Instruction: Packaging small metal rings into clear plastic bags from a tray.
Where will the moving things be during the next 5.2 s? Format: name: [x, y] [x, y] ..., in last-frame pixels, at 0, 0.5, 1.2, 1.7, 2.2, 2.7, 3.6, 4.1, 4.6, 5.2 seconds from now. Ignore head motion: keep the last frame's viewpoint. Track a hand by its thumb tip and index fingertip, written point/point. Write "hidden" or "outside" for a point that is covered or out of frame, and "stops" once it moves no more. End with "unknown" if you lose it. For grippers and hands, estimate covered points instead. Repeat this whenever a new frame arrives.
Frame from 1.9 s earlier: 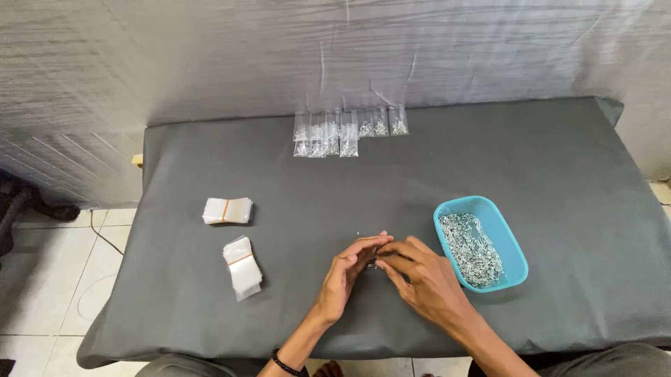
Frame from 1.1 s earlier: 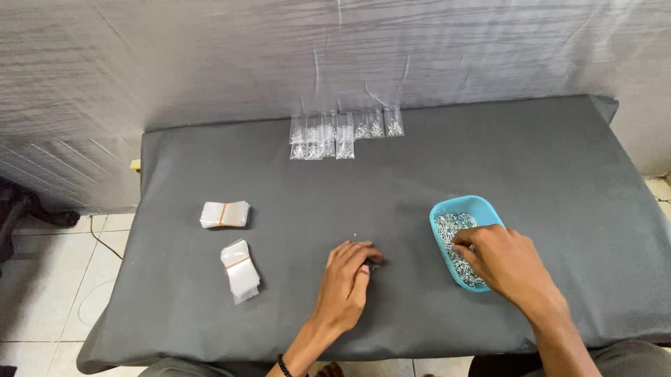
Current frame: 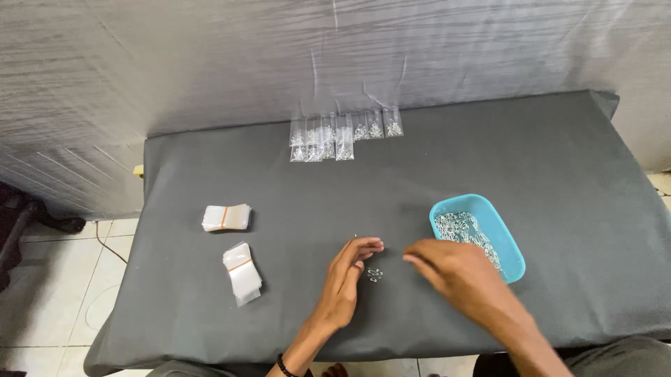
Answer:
left hand: [359, 267]/[380, 244] [359, 269]/[384, 249] [386, 280]/[391, 255] [373, 263]/[385, 247] [373, 262]/[388, 251] stops
right hand: [410, 264]/[412, 256] [398, 272]/[381, 247] [454, 252]/[456, 244] [467, 242]/[467, 237] [457, 230]/[453, 216] [409, 275]/[400, 263] [450, 253]/[450, 230] [470, 235]/[474, 232] [468, 225]/[465, 213] [395, 274]/[393, 264]

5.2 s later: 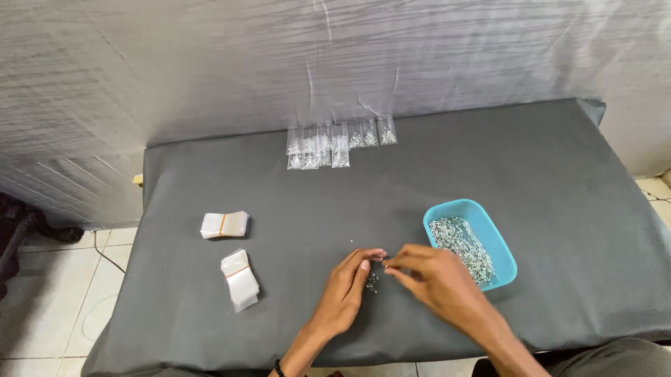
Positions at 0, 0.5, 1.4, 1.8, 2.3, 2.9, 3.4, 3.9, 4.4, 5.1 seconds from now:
left hand: [366, 262]/[383, 256] [364, 262]/[385, 257] [362, 261]/[384, 256] [362, 260]/[384, 256] [362, 260]/[383, 256] [357, 279]/[385, 252] [360, 282]/[382, 246] [355, 280]/[382, 248] [356, 277]/[383, 248] [357, 274]/[380, 248]
right hand: [392, 276]/[390, 266] [445, 237]/[446, 226] [465, 243]/[462, 244] [467, 242]/[466, 237] [444, 240]/[446, 232] [408, 259]/[398, 242] [457, 258]/[459, 255] [462, 243]/[459, 228] [392, 276]/[383, 257] [421, 242]/[424, 237]

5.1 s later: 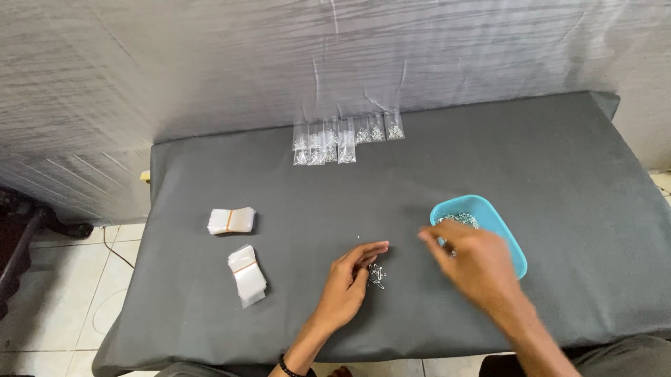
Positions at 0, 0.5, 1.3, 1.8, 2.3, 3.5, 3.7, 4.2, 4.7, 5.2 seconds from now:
left hand: [362, 273]/[386, 247] [361, 284]/[382, 243] [361, 281]/[380, 243] [361, 281]/[382, 243] [360, 282]/[381, 243] [360, 296]/[389, 248] [367, 293]/[394, 257] [369, 285]/[390, 262] [366, 283]/[389, 254] [369, 265]/[387, 247]
right hand: [427, 240]/[430, 235] [457, 251]/[455, 247] [468, 241]/[464, 233] [463, 238]/[473, 238] [475, 244]/[470, 236] [468, 242]/[459, 227] [460, 262]/[451, 239] [468, 253]/[464, 245] [432, 254]/[425, 239] [394, 282]/[382, 267]

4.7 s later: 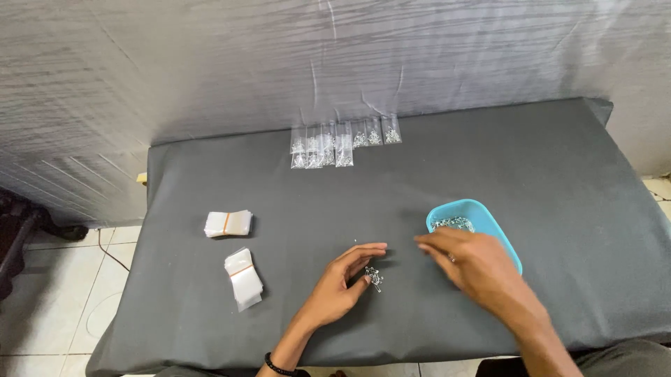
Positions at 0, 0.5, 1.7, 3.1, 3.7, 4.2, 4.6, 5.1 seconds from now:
left hand: [362, 284]/[385, 255] [364, 266]/[383, 248] [368, 275]/[384, 251] [348, 253]/[368, 247] [370, 282]/[386, 257] [358, 274]/[378, 258] [367, 286]/[387, 258] [381, 284]/[380, 282]
right hand: [427, 255]/[420, 240] [389, 283]/[377, 268] [470, 253]/[471, 248] [459, 267]/[452, 247] [464, 245]/[461, 237] [392, 273]/[386, 263] [434, 241]/[427, 228] [454, 252]/[456, 251]

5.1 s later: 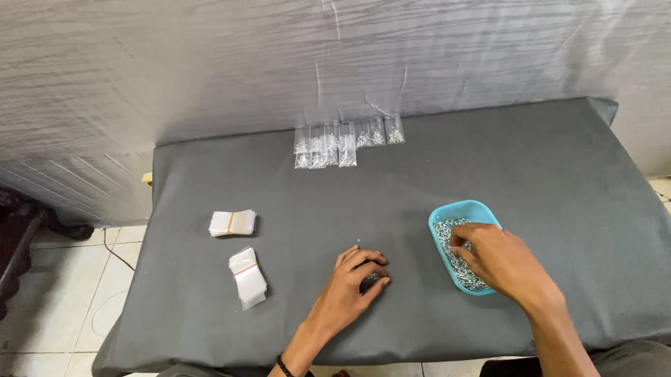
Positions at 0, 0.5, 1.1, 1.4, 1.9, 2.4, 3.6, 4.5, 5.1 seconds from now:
left hand: [385, 283]/[384, 280] [378, 284]/[374, 268] [366, 276]/[373, 254] [365, 277]/[374, 256] [375, 276]/[382, 264] [366, 281]/[380, 259] [378, 290]/[394, 271] [378, 272]/[384, 251] [378, 273]/[384, 253]
right hand: [458, 251]/[460, 251] [455, 252]/[460, 243] [388, 276]/[386, 267] [406, 257]/[397, 245] [456, 264]/[442, 238] [465, 249]/[464, 242] [467, 263]/[465, 238] [467, 255]/[477, 254] [477, 250]/[478, 238]

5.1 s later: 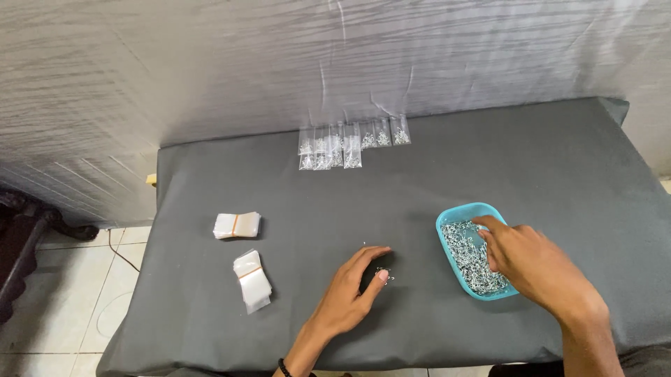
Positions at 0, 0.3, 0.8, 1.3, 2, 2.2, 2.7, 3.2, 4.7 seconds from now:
left hand: [383, 275]/[389, 254] [383, 275]/[389, 254] [384, 276]/[388, 253] [383, 276]/[389, 256] [383, 274]/[388, 253] [383, 274]/[389, 253] [371, 263]/[389, 251] [367, 261]/[388, 253] [362, 285]/[387, 253]
right hand: [484, 251]/[485, 238] [483, 252]/[473, 247] [492, 260]/[471, 236] [482, 259]/[479, 249] [488, 252]/[476, 241] [455, 252]/[442, 237] [394, 285]/[387, 259] [396, 287]/[389, 272] [478, 247]/[479, 242]

